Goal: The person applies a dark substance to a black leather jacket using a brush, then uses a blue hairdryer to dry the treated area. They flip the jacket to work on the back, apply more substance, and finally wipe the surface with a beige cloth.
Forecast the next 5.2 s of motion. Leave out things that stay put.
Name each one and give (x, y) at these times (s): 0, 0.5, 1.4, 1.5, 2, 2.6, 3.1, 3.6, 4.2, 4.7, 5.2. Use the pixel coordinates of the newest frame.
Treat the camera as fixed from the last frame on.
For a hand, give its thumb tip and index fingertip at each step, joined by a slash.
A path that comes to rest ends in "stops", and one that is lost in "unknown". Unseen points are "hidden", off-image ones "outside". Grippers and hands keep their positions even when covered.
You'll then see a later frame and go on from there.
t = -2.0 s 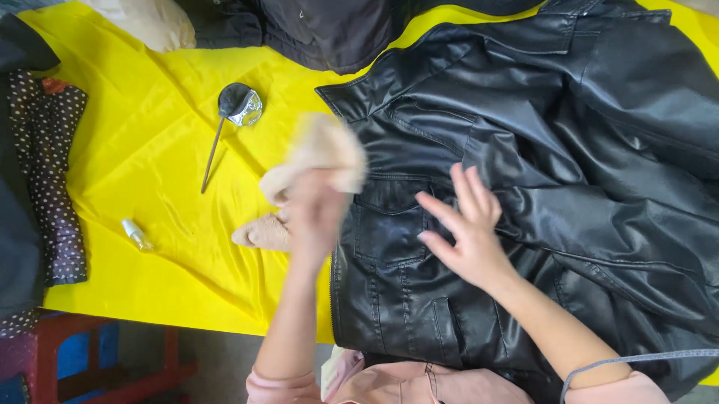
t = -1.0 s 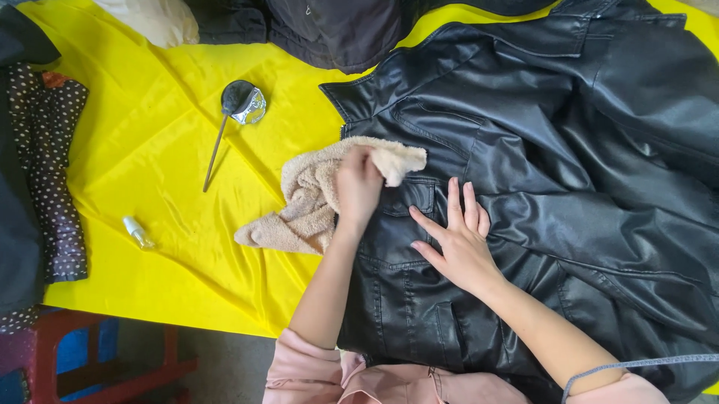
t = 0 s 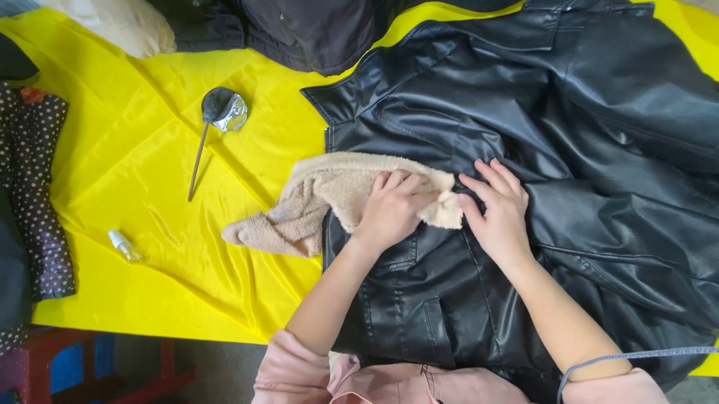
beige fluffy cloth: (335, 198) (339, 196) (350, 199) (343, 196) (229, 197) (309, 194) (307, 195) (303, 189) (300, 189) (299, 186) (287, 191)
left hand: (422, 206)/(435, 199) (421, 215)/(429, 211) (431, 223)/(440, 210) (412, 205)/(421, 191) (202, 210)/(190, 196) (373, 199)/(381, 191) (373, 196)/(380, 189) (371, 187)/(378, 192) (358, 181)/(379, 168) (375, 180)/(379, 175) (355, 155)/(347, 148)
right hand: (462, 196)/(461, 178) (466, 198)/(469, 199) (447, 220)/(449, 183) (447, 219)/(451, 179) (404, 221)/(392, 207) (394, 230)/(389, 217) (395, 231)/(388, 217) (397, 230)/(388, 214) (396, 232)/(385, 204) stops

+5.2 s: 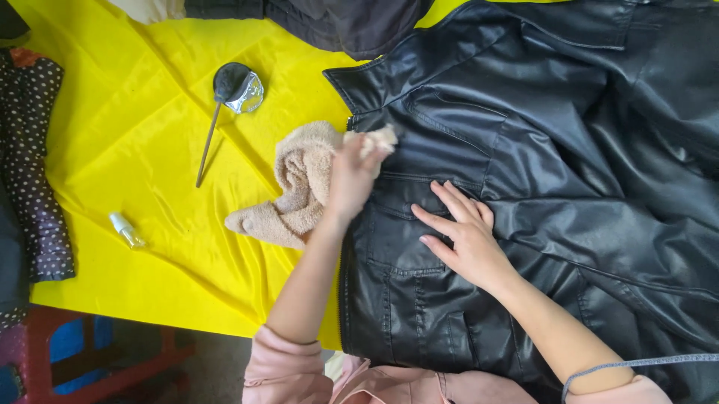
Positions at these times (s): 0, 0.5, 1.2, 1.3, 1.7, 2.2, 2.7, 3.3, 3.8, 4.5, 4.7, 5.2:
beige fluffy cloth: (307, 183) (310, 190) (316, 204) (307, 195) (304, 190) (361, 192) (364, 192) (364, 188) (358, 184) (364, 184) (358, 180) (353, 186)
left hand: (385, 149)/(376, 139) (378, 187)/(383, 182) (370, 227)/(385, 226) (351, 204)/(362, 197) (374, 168)/(380, 163) (484, 186)/(494, 181) (468, 201)/(477, 204) (467, 203)/(473, 205) (476, 159)/(476, 152) (480, 198)/(485, 166) (455, 168)/(461, 148) (439, 186)/(445, 197)
right hand: (425, 237)/(412, 208) (428, 237)/(416, 216) (425, 238)/(415, 217) (426, 238)/(415, 216) (427, 244)/(414, 219) (480, 219)/(508, 170) (495, 205)/(506, 167) (472, 229)/(494, 169) (490, 232)/(490, 219) (487, 222)/(520, 174) (487, 224)/(523, 173) (483, 229)/(516, 173)

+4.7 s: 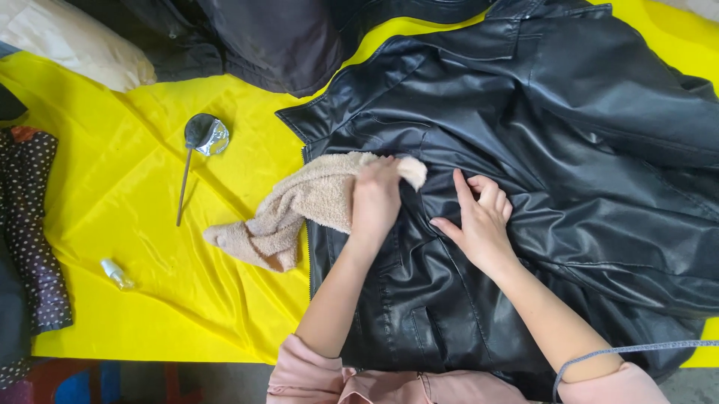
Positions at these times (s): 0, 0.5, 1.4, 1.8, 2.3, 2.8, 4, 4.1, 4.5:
beige fluffy cloth: (316, 200) (312, 205) (280, 200) (278, 207) (267, 219) (247, 227) stops
left hand: (399, 177)/(401, 159) (389, 195)/(396, 204) (267, 209)/(263, 202) (333, 202)/(339, 189) (321, 200)/(320, 198) (285, 207)/(290, 193) (324, 231)/(323, 229) (319, 235)/(318, 238) (321, 229)/(324, 217)
right hand: (436, 223)/(458, 173) (434, 228)/(454, 174) (429, 216)/(416, 201) (389, 247)/(382, 200) (389, 249)/(373, 223) (389, 252)/(375, 223) (342, 233)/(340, 230) (342, 232)/(338, 227) (341, 231)/(333, 212)

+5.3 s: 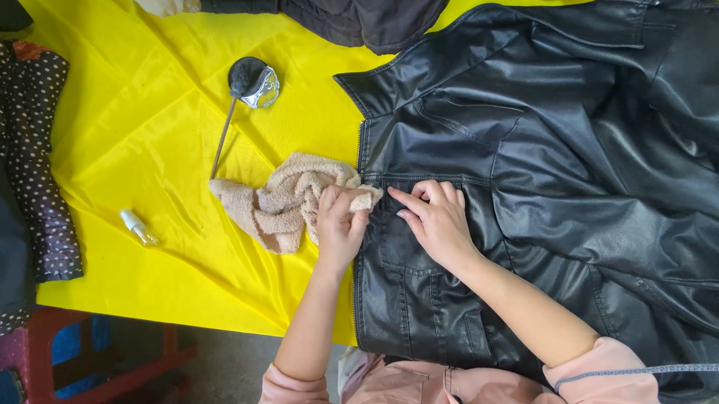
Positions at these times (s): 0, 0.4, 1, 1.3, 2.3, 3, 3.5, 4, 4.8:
left hand: (368, 201)/(368, 198) (378, 214)/(381, 213) (373, 225)/(384, 209) (371, 227)/(382, 208) stops
right hand: (402, 213)/(391, 192) (401, 213)/(393, 193) (394, 197)/(395, 193) stops

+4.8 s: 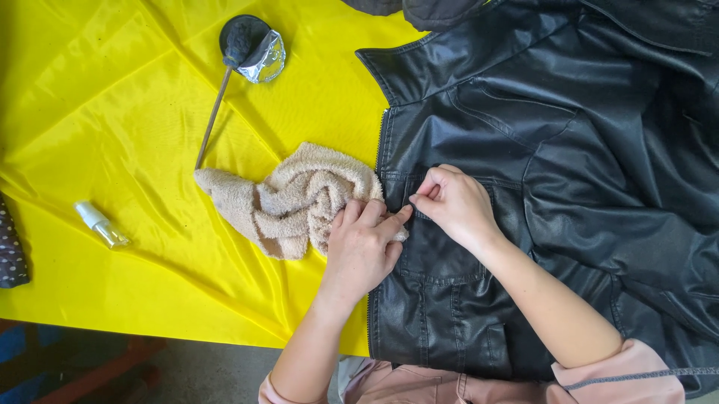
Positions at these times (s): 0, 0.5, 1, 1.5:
left hand: (394, 240)/(409, 215) (393, 239)/(411, 213) (394, 239)/(410, 213) (375, 223)/(387, 200)
right hand: (418, 198)/(420, 197) (418, 199)/(420, 199) (420, 197)/(420, 197) (509, 198)/(514, 196)

